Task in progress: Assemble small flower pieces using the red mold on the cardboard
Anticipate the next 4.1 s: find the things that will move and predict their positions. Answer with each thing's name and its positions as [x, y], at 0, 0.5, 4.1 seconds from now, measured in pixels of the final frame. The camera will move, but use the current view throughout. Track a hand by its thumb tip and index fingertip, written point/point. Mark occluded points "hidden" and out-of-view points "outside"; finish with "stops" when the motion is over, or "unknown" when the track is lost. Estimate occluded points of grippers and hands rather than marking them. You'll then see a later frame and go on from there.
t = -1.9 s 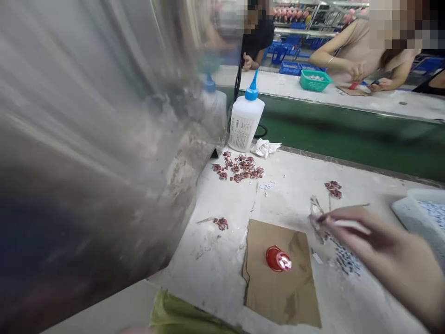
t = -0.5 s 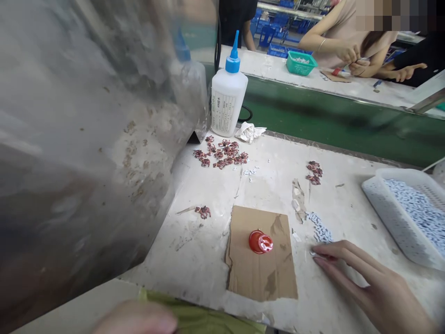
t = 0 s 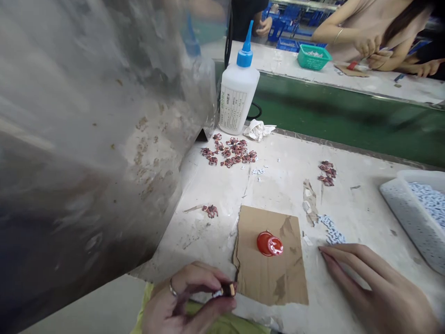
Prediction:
bunch of dark red flower pieces: [327, 172] [327, 172] [352, 113]
tiny white and blue insert: [321, 249] [283, 246] hidden
right hand: [331, 267]/[323, 255] [299, 254]/[289, 254] [324, 120]/[327, 115]

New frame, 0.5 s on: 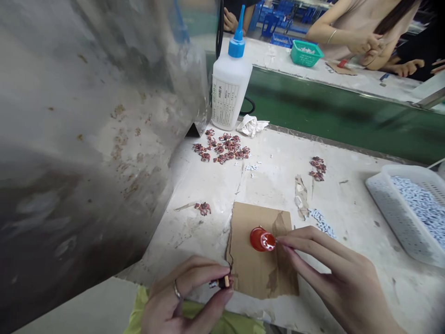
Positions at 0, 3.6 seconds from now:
bunch of dark red flower pieces: [318, 167] [342, 108]
right hand: [291, 248]/[281, 248] [315, 116]/[318, 111]

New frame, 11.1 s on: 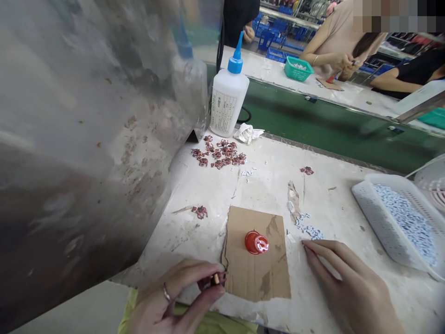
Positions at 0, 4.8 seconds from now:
right hand: [313, 255]/[305, 247] [306, 244]/[297, 240]

